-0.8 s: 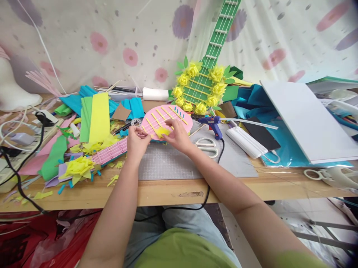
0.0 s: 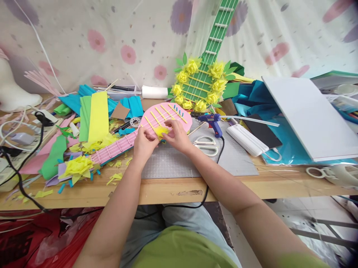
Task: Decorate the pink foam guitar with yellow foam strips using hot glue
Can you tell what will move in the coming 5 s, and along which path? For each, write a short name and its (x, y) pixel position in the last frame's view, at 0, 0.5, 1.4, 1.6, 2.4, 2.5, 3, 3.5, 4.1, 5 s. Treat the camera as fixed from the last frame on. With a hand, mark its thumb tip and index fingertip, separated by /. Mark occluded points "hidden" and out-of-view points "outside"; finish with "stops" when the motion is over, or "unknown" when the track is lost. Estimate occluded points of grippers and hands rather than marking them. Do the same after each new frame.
small yellow petal piece: (159, 136) (157, 139) (153, 137) (153, 132) (159, 134) (159, 135) (161, 134) (160, 134) hidden hidden
thin wooden skewer: (192, 131) (192, 131) (190, 133) (191, 133) (186, 137) (187, 137) (187, 135) stops
left hand: (158, 140)/(149, 135) (157, 139)/(146, 135) (154, 137)/(146, 134) (153, 133)/(145, 131) (159, 135)/(149, 132) (159, 136)/(149, 131) (157, 140)/(153, 131) (159, 137)/(159, 135) (157, 133)/(158, 133) (158, 131)/(159, 131)
right hand: (164, 134)/(163, 125) (158, 146)/(165, 149) (162, 142)/(161, 138) (162, 141)/(162, 137) (161, 134)/(163, 137) (161, 135)/(162, 137) (163, 133)/(165, 137) (162, 133)/(165, 137) (168, 132)/(171, 135) (168, 132)/(171, 135)

